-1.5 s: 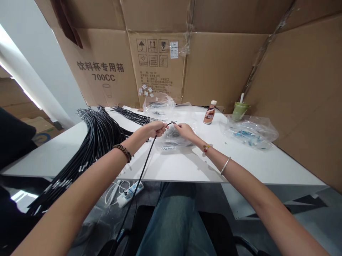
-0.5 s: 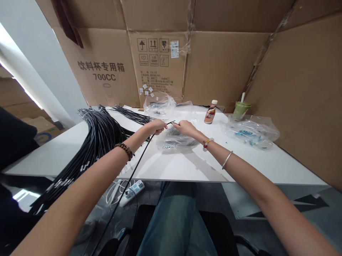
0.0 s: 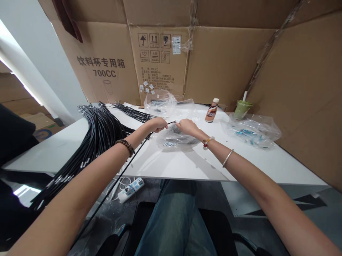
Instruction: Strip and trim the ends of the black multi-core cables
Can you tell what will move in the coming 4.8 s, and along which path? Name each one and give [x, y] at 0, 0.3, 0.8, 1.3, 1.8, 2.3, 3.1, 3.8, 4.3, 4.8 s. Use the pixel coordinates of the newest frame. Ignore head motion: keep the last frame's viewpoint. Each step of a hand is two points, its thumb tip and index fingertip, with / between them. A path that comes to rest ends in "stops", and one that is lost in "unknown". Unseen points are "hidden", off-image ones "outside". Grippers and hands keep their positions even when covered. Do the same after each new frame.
black multi-core cable: [124, 171] [110, 191] [108, 196] [110, 192] [168, 158] [161, 167] [162, 170] [167, 175] [165, 175] [160, 187]
red-handled thread snips: [177, 124] [183, 122] [176, 123] [182, 118] [197, 132] [198, 148] [183, 152] [189, 149] [187, 147] outside
left hand: [170, 125]/[167, 126] [167, 128]/[164, 124] [169, 131]/[166, 126] [171, 127]/[167, 124] [164, 165]/[168, 170] [153, 178]/[159, 176] [157, 179]/[163, 184] [161, 183]/[162, 197] [160, 184]/[163, 195] [150, 192]/[157, 187]
right hand: [176, 128]/[180, 127] [182, 126]/[186, 126] [174, 128]/[178, 128] [178, 118]/[181, 119] [183, 133]/[183, 138] [179, 150]/[174, 150] [176, 153]/[173, 159] [180, 155]/[175, 158] [171, 157]/[171, 154] [173, 201]/[166, 199]

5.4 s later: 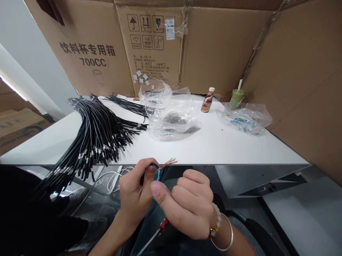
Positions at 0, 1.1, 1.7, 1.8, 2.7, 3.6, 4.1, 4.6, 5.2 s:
black multi-core cable: [153, 165] [159, 168] [157, 169] [160, 169] [159, 178] [156, 171] [157, 171] [158, 167] [156, 168]
red-handled thread snips: [159, 230] [201, 137] [202, 141] [200, 143] [180, 142] [185, 172] [183, 172] stops
left hand: [153, 169]/[159, 170] [150, 173]/[155, 186] [147, 180]/[154, 173] [147, 180]/[154, 174] [161, 177]/[173, 202] [158, 173]/[156, 202] [158, 171]/[157, 198] [159, 172]/[161, 189] [155, 174]/[160, 187]
right hand: [160, 188]/[156, 207] [176, 147]/[180, 151] [176, 154]/[179, 154] [174, 156]/[178, 156] [159, 157]/[167, 163] [176, 180]/[193, 182] [174, 179]/[195, 184] [174, 180]/[196, 182] [169, 182]/[193, 186]

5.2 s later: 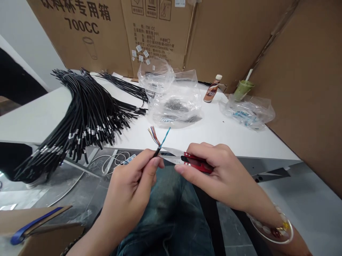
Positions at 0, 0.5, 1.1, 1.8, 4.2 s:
black multi-core cable: [157, 153] [152, 149] [152, 144] [157, 149] [159, 172]
red-handled thread snips: [186, 159] [177, 157] [168, 148] [172, 138] [180, 136]
left hand: [156, 160]/[161, 173] [149, 155]/[153, 152] [149, 149]/[151, 144] [154, 154]/[159, 159] [151, 170]/[168, 170]
right hand: [173, 169]/[199, 174] [167, 161]/[185, 181] [165, 152]/[181, 171] [174, 139]/[174, 143] [165, 172]/[177, 175]

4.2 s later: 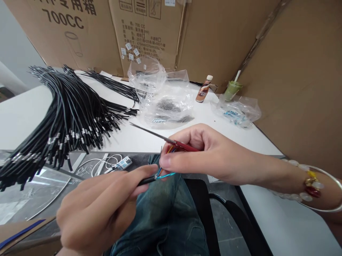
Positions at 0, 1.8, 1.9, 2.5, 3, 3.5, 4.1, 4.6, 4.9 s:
black multi-core cable: [148, 180] [146, 195] [146, 194] [147, 191] [163, 176] [156, 175] [158, 172] [157, 182] [155, 181]
red-handled thread snips: [168, 141] [176, 160] [176, 159] [178, 161] [184, 147] [188, 141] [198, 137] [171, 211] [162, 213]
right hand: [153, 180]/[165, 183] [166, 227]/[173, 204] [165, 228]/[174, 202] [169, 227]/[177, 200] [171, 184]/[192, 175] [169, 169]/[174, 172] [181, 162]/[188, 165] [187, 171]/[188, 184] [178, 189]/[190, 195]

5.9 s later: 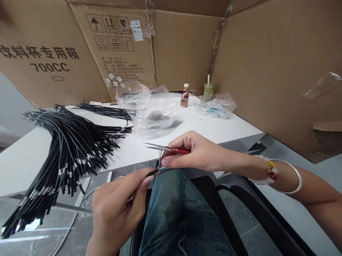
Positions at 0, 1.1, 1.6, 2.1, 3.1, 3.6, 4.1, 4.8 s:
black multi-core cable: [152, 173] [150, 173] [135, 174] [143, 172] [141, 159] [141, 153] [141, 153] [147, 151]
red-handled thread snips: [168, 149] [157, 159] [158, 156] [168, 166] [155, 146] [152, 144] [154, 152] [169, 148]
left hand: [147, 176]/[155, 174] [149, 176]/[157, 182] [136, 175]/[146, 177] [140, 172]/[140, 202] [142, 157]/[140, 182] [138, 160]/[141, 172] [137, 162]/[142, 170] [138, 159]/[145, 147]
right hand: [161, 174]/[164, 173] [161, 177]/[166, 176] [148, 187]/[158, 186] [153, 168]/[146, 168] [147, 156]/[147, 151] [146, 155]/[145, 150] [145, 156]/[146, 152] [150, 155]/[155, 158]

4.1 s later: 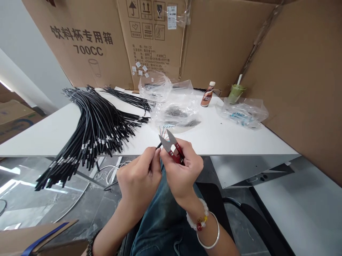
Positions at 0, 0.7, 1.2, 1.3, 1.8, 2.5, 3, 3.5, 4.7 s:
black multi-core cable: [159, 146] [165, 145] [165, 152] [168, 156] [163, 152] [161, 177] [158, 184] [151, 187] [136, 241]
red-handled thread snips: [173, 148] [191, 147] [199, 156] [198, 154] [213, 162] [171, 192] [164, 199] [154, 207] outside
left hand: [154, 154]/[157, 163] [155, 151]/[163, 140] [161, 156]/[173, 160] [164, 158]/[174, 167] [161, 155]/[171, 167] [152, 167]/[161, 166] [146, 183]/[149, 186] [132, 190]/[131, 196] [105, 254]/outside
right hand: [163, 149]/[165, 146] [170, 151]/[173, 155] [178, 152]/[181, 143] [179, 155]/[178, 148] [192, 151]/[182, 151] [165, 178]/[160, 187] [167, 182]/[160, 186] [164, 184]/[166, 195] [156, 228]/[149, 237]

